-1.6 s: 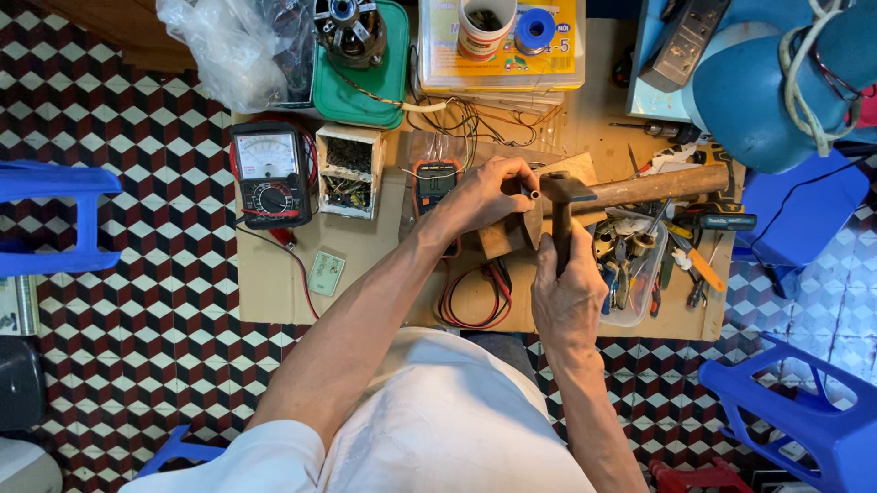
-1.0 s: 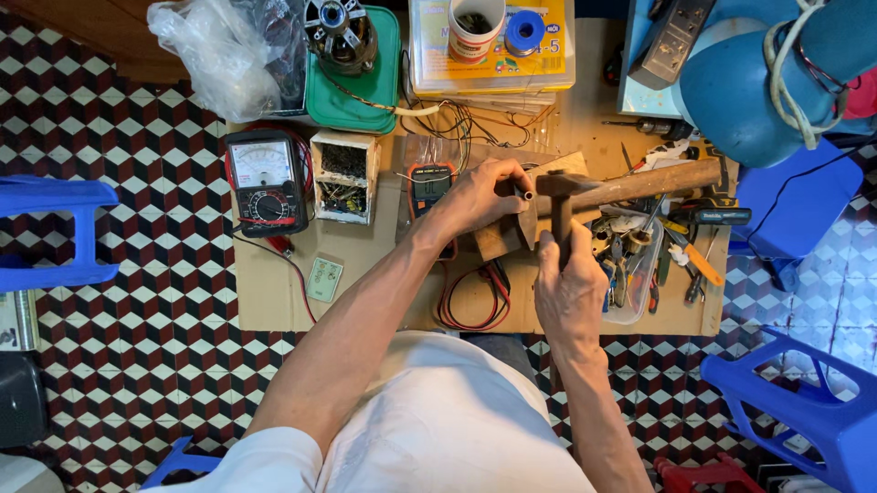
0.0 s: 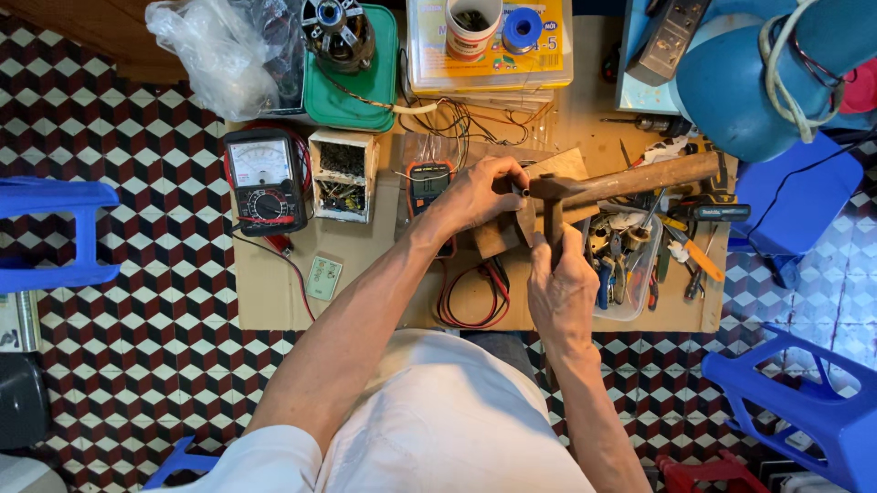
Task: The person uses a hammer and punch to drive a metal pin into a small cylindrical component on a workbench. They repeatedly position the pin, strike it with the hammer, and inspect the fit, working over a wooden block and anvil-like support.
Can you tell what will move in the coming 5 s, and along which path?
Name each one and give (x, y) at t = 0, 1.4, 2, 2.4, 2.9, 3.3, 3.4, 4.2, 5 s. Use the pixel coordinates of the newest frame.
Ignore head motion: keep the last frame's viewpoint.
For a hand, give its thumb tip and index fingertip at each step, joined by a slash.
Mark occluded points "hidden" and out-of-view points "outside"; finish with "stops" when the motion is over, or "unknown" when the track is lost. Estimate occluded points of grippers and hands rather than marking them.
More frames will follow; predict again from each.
small wooden-handled hammer: (554, 230) (594, 273) (662, 330) (856, 316) stops
small cylindrical metal bushing: (525, 193) (527, 194) (529, 193) (614, 185) (618, 168) (621, 154) (621, 154) (622, 161) (573, 203)
left hand: (521, 205)/(522, 187) (523, 205)/(524, 188) (532, 202)/(525, 185) (620, 196)/(609, 180) (628, 167)/(620, 151) (613, 167)/(611, 150) (614, 166)/(612, 149) (619, 170)/(620, 156) (579, 210)/(570, 201)
right hand: (543, 246)/(551, 239) (560, 279)/(571, 265) (606, 315)/(617, 297) (639, 229)/(635, 218) (650, 168)/(648, 152) (636, 163)/(636, 148) (636, 164)/(635, 148) (631, 170)/(627, 155) (640, 252)/(637, 251)

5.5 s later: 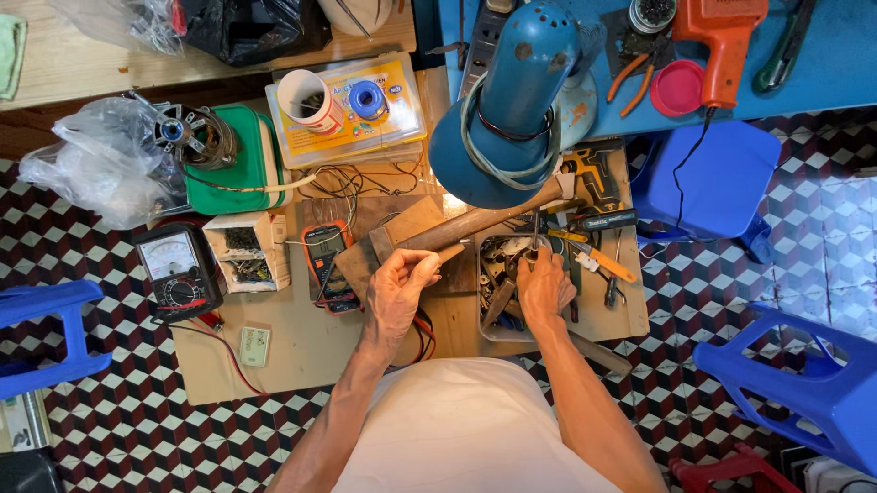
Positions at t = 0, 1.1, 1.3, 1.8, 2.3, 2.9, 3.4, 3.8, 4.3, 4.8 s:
small cylindrical metal bushing: hidden (425, 250) (426, 248) (424, 248) (427, 244) (409, 247) stops
motor rotor with long steel shaft: (532, 256) (526, 257) (524, 256) (526, 257) (555, 271) (478, 315) (474, 308) (471, 302) (452, 318) (460, 313)
left hand: (432, 259)/(434, 258) (410, 252)/(426, 251) (409, 250)/(422, 251) (407, 250)/(421, 250) (410, 244)/(422, 242) (393, 242)/(407, 238) (393, 244)/(406, 241) (397, 244)/(415, 241) (388, 246)/(410, 241) (387, 251)/(416, 246)
right hand: (520, 261)/(540, 256) (526, 271)/(539, 242) (523, 270)/(536, 243) (521, 272)/(540, 244) (538, 279)/(556, 269) (476, 327)/(471, 302) (468, 318)/(466, 292) (457, 313)/(459, 291) (462, 287)/(440, 303) (439, 315)/(445, 297)

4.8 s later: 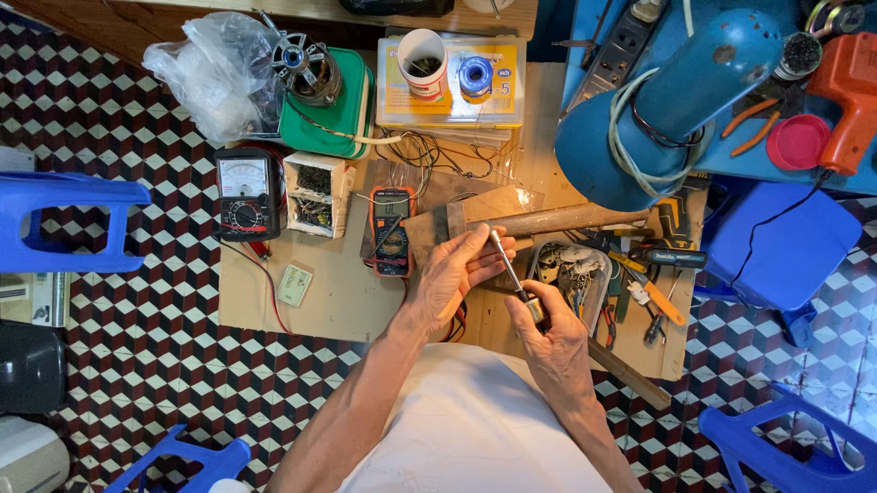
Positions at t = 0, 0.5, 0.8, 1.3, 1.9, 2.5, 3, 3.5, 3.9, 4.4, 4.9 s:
small cylindrical metal bushing: (493, 236) (489, 241) (490, 241) (486, 247) (485, 253) (516, 251) (512, 249) (499, 249) hidden hidden hidden
motor rotor with long steel shaft: (532, 310) (526, 315) (531, 326) (526, 334) (513, 335) (537, 341) (535, 340) (527, 345) (535, 312) (502, 295) (470, 304)
left hand: (477, 231)/(499, 234) (487, 229)/(508, 242) (478, 231)/(506, 245) (477, 237)/(512, 242) (480, 240)/(497, 259) (518, 264)/(550, 260) (506, 257)/(543, 245) (495, 251)/(515, 270) (493, 244)/(519, 239) (518, 294)/(515, 271) (501, 305)/(492, 278)
right hand: (509, 306)/(516, 291) (506, 308)/(509, 292) (551, 293)/(510, 305) (546, 302)/(504, 311) (528, 315)/(501, 314) (559, 316)/(524, 319) (556, 311)/(515, 320) (554, 314)/(509, 326) (513, 307)/(533, 292) (498, 328)/(520, 282) (650, 333)/(649, 324)

